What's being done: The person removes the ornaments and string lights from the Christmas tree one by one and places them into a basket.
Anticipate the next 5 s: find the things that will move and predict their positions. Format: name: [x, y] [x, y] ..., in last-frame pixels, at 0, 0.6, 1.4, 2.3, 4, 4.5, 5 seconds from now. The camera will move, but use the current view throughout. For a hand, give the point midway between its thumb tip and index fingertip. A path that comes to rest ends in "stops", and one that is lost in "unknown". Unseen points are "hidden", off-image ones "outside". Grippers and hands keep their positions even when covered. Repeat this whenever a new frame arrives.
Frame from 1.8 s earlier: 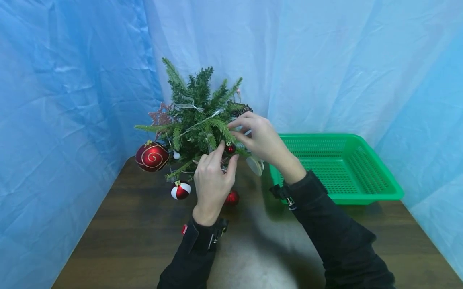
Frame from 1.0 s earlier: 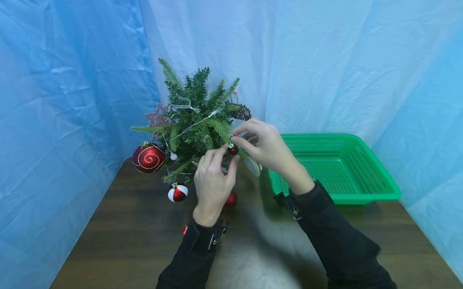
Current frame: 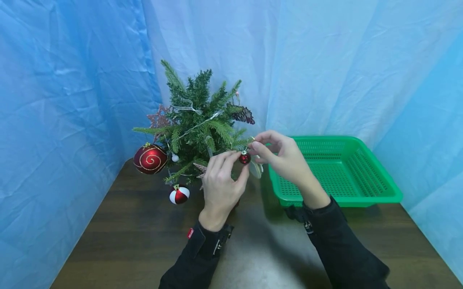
small red bauble: [245, 158] [248, 163] [257, 169] [278, 149] [339, 165] [336, 163] [343, 169]
left hand: [243, 158] [246, 163] [255, 171] [272, 181] [289, 201] stops
right hand: [250, 146] [260, 147] [261, 144] [285, 123] [341, 150] [340, 152] [336, 152]

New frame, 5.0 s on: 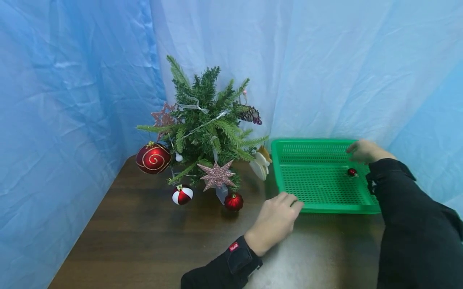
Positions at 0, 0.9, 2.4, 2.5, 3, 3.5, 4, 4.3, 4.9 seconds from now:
snowman ornament with gold hat: [260, 164] [260, 164] [262, 165] [262, 165] [267, 165] [269, 164] [272, 166] [274, 167] [275, 169]
left hand: [295, 205] [273, 171] [260, 170] [260, 170] [261, 171] [262, 170] stops
right hand: [344, 155] [271, 136] [258, 149] [258, 148] [264, 143] [266, 141] [271, 142] [273, 148] [265, 147]

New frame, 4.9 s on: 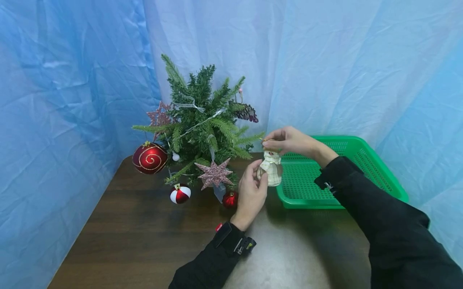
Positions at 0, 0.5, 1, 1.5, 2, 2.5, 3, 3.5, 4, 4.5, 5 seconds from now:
snowman ornament with gold hat: [272, 166] [271, 165] [271, 166] [271, 165] [271, 165] [272, 164] [271, 161] [273, 161] [275, 164] [283, 171] [292, 167]
left hand: [261, 166] [261, 165] [261, 166] [261, 166] [260, 166] [261, 166] [261, 165] [262, 165] [262, 166] [271, 171] [278, 177]
right hand: [262, 145] [262, 139] [258, 144] [261, 136] [260, 136] [264, 138] [263, 133] [263, 133] [272, 139] [284, 152] [297, 148]

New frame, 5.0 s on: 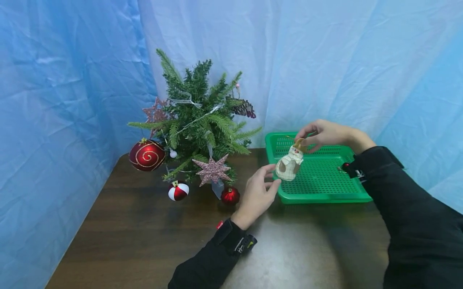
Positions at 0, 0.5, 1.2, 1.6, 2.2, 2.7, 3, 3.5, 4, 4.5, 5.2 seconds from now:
snowman ornament with gold hat: [290, 163] [306, 164] [316, 164] [319, 164] [325, 171] stops
left hand: [276, 172] [288, 187] [291, 198] [291, 197] [291, 198] [290, 194] [277, 162] [261, 124] [248, 117] [242, 114] [240, 115]
right hand: [295, 143] [312, 148] [329, 151] [331, 150] [331, 154] [322, 150] [309, 134] [270, 113] [254, 113] stops

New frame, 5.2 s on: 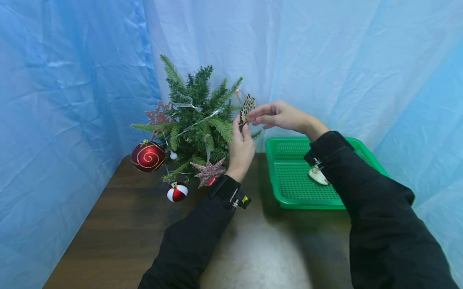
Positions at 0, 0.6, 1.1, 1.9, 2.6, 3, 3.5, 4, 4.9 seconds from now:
wooden Merry Christmas sign ornament: [247, 110] [248, 114] [248, 113] [248, 107] [251, 105] [254, 109] [265, 117] [275, 131] [285, 153]
left hand: [240, 119] [240, 121] [239, 122] [241, 117] [243, 116] [243, 119] [250, 127] [253, 138] [262, 154]
right hand: [250, 118] [239, 99] [239, 96] [238, 81] [244, 79] [252, 85] [266, 101] [279, 118] [290, 143]

